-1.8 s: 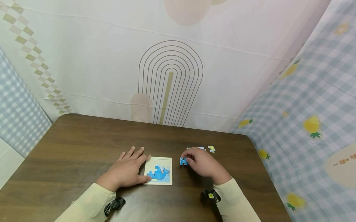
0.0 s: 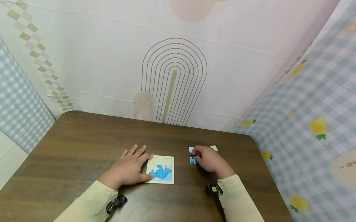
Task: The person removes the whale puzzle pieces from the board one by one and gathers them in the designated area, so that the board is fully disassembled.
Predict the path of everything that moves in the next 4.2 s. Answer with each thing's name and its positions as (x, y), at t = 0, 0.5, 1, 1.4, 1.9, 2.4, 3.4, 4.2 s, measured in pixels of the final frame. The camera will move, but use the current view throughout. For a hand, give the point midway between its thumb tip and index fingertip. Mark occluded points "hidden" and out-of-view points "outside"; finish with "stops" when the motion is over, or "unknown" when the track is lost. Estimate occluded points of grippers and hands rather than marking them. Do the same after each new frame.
right hand: (196, 156) (193, 156) (182, 160) (174, 165) (165, 167) (164, 168) stops

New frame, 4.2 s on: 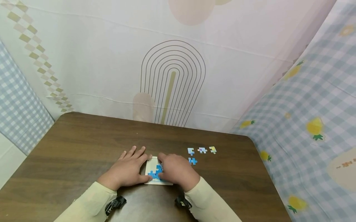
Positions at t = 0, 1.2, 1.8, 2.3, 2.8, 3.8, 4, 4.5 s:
blue puzzle piece with whale body: (159, 169) (156, 171) (156, 170) (169, 158) (192, 151) (205, 160) stops
right hand: (161, 169) (156, 168) (158, 167) (172, 155) (196, 147) (209, 156) stops

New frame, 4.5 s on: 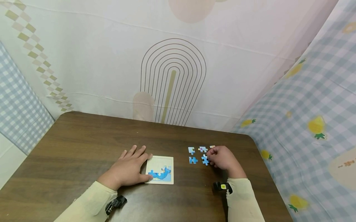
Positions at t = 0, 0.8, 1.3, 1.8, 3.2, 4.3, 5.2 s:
right hand: (209, 157) (209, 157) (209, 157) (202, 154) (168, 169) stops

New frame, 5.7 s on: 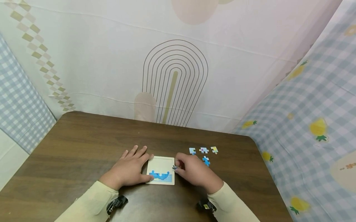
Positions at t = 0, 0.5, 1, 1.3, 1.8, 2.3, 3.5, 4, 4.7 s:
pale blue puzzle piece with whale head: (175, 167) (192, 159) (211, 153) (216, 156) (220, 158) (218, 159) stops
right hand: (179, 168) (195, 158) (213, 151) (219, 152) (221, 154) (218, 155) (217, 156) (212, 151) (179, 157)

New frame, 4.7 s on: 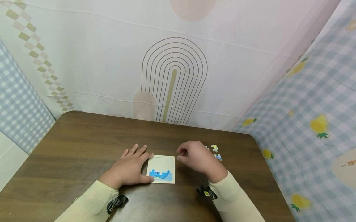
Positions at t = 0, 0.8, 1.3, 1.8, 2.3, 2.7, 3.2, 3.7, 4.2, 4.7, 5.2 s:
blue corner puzzle piece: (153, 175) (153, 175) (153, 175) (153, 175) (153, 173) (154, 174) (155, 173) (155, 174) (157, 172) (178, 163) (199, 163)
right hand: (180, 156) (157, 171) (157, 174) (155, 173) (156, 173) (158, 171) (160, 170) (161, 171) (162, 168) (180, 158) (201, 159)

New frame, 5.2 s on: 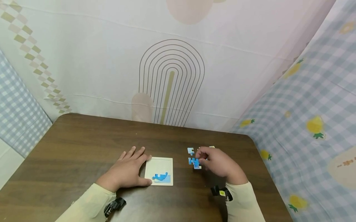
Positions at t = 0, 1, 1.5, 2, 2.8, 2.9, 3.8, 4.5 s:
blue corner puzzle piece: (197, 165) (195, 172) stops
right hand: (200, 160) (197, 167) (197, 167) (198, 167) (163, 172) (161, 173) (159, 176) (157, 174)

